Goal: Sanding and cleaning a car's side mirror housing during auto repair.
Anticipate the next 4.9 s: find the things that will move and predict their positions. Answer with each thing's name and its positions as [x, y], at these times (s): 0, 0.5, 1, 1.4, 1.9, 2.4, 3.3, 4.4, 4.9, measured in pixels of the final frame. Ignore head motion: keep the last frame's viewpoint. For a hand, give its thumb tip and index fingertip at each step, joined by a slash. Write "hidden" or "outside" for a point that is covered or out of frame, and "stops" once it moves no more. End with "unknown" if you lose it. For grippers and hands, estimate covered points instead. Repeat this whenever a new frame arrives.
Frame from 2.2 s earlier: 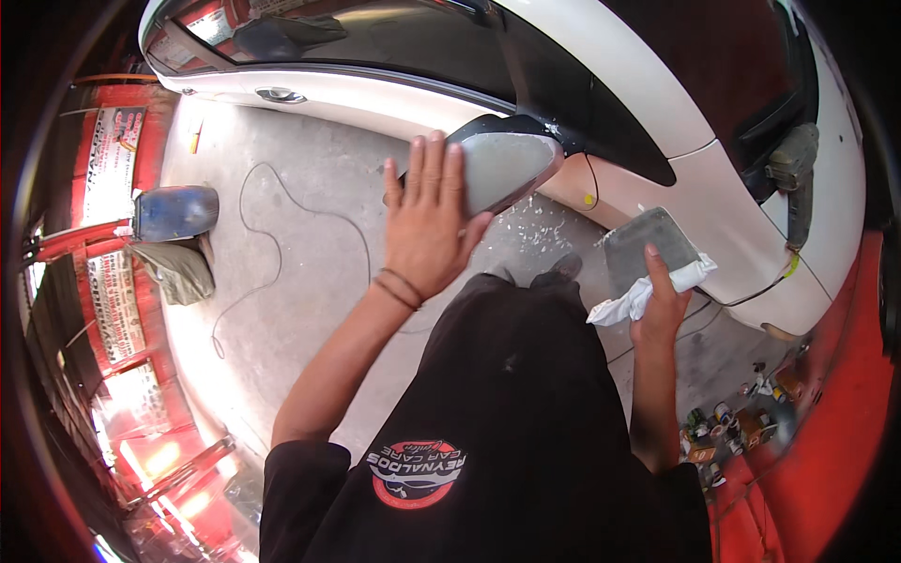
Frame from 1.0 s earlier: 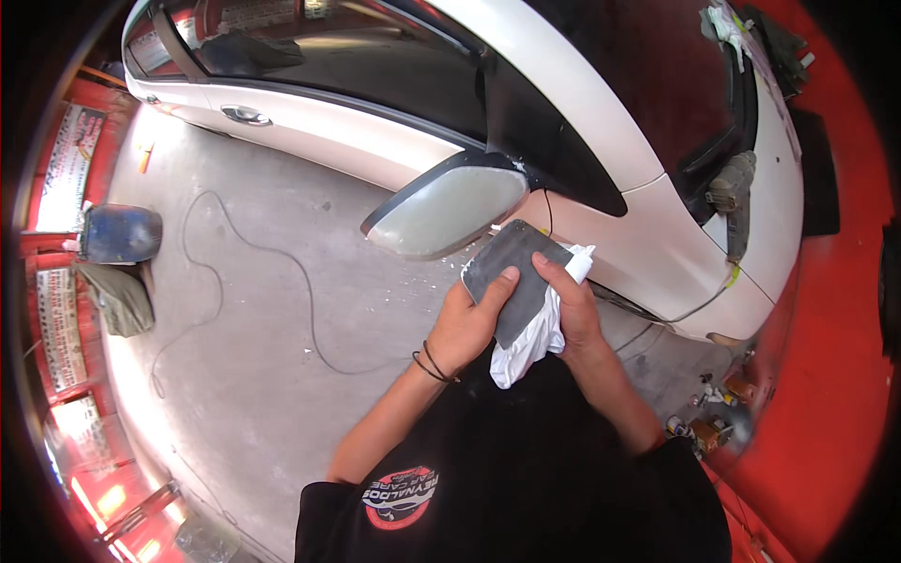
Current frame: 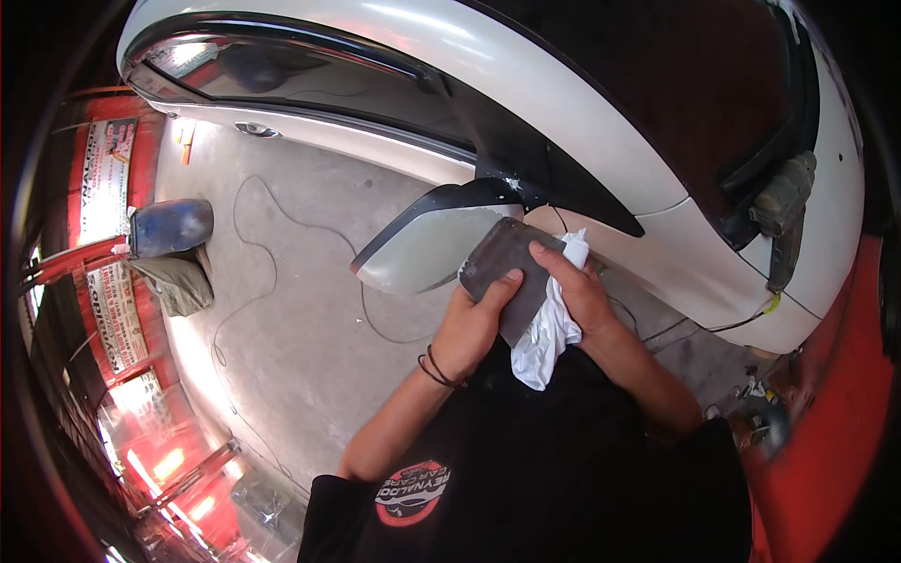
flat gray scraper: [510, 270] [512, 269] [511, 261] [508, 267] [506, 262] [534, 253] [669, 267] [573, 264] [463, 227]
white cloth: [546, 332] [553, 338] [552, 330] [547, 336] [542, 333] [552, 338] [652, 344] [579, 329] [479, 296]
left hand: [516, 272]/[518, 260] [519, 274]/[520, 261] [521, 265]/[520, 251] [513, 265]/[515, 252] [509, 260]/[512, 245] [535, 274]/[541, 250] [600, 307]/[595, 300] [545, 324]/[545, 320] [457, 301]/[456, 305]
right hand: [538, 244]/[526, 243] [535, 245]/[523, 245] [536, 238]/[527, 241] [536, 239]/[529, 239] [534, 237]/[528, 240] [561, 245]/[548, 233] [694, 269]/[695, 233] [569, 272]/[573, 232] [479, 273]/[446, 248]

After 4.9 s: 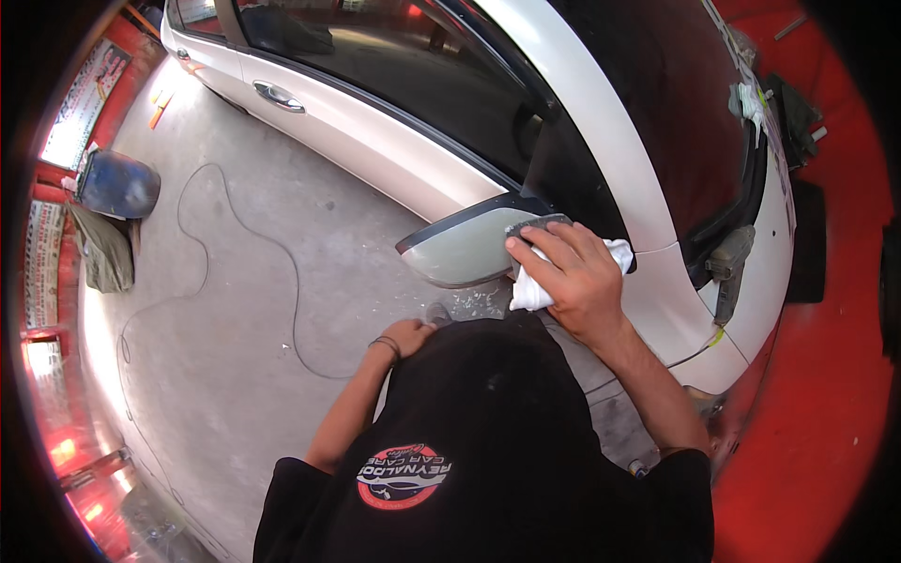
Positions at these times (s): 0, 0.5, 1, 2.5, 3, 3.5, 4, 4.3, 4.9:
flat gray scraper: [535, 227] [523, 213] [565, 256] [505, 374] [548, 267] [562, 265] [565, 253] [561, 248] [560, 257]
white cloth: [535, 289] [520, 275] [564, 315] [481, 411] [511, 300] [527, 304] [536, 289] [539, 286] [545, 293]
left hand: [434, 325]/[424, 333] [404, 404]/[397, 411] [401, 328]/[398, 335] [433, 284]/[468, 277] [692, 98]/[692, 95] unknown
right hand: [532, 271]/[519, 240] [514, 262]/[506, 227] [562, 302]/[556, 262] [499, 374]/[523, 372] [519, 314]/[542, 256] [546, 316]/[555, 256] [557, 296]/[559, 238] [556, 305]/[560, 234] [558, 317]/[564, 247]

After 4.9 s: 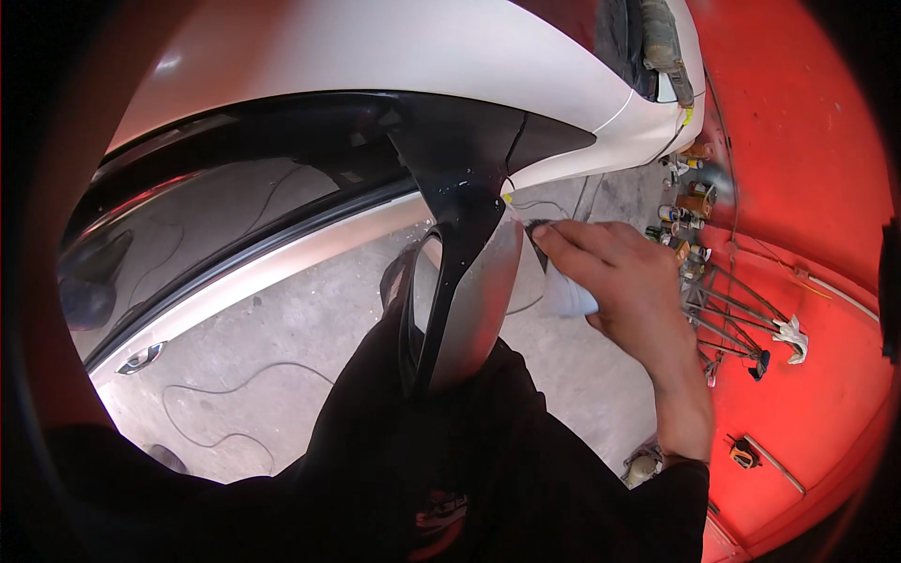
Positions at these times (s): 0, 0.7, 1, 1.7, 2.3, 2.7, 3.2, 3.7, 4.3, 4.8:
flat gray scraper: [541, 234] [535, 241] [531, 242] [520, 236] [520, 232] [517, 227] [551, 273] [532, 288] [537, 289] [516, 268]
white cloth: [566, 293] [558, 308] [550, 319] [528, 316] [528, 310] [518, 309] [596, 315] [575, 328] [572, 352] [552, 334]
right hand: [590, 292]/[544, 231] [578, 301]/[533, 247] [572, 292]/[529, 248] [558, 284]/[518, 256] [555, 282]/[517, 257] [546, 272]/[507, 245] [566, 248]/[560, 229] [549, 261]/[536, 247] [554, 262]/[549, 251] [530, 247]/[531, 242]

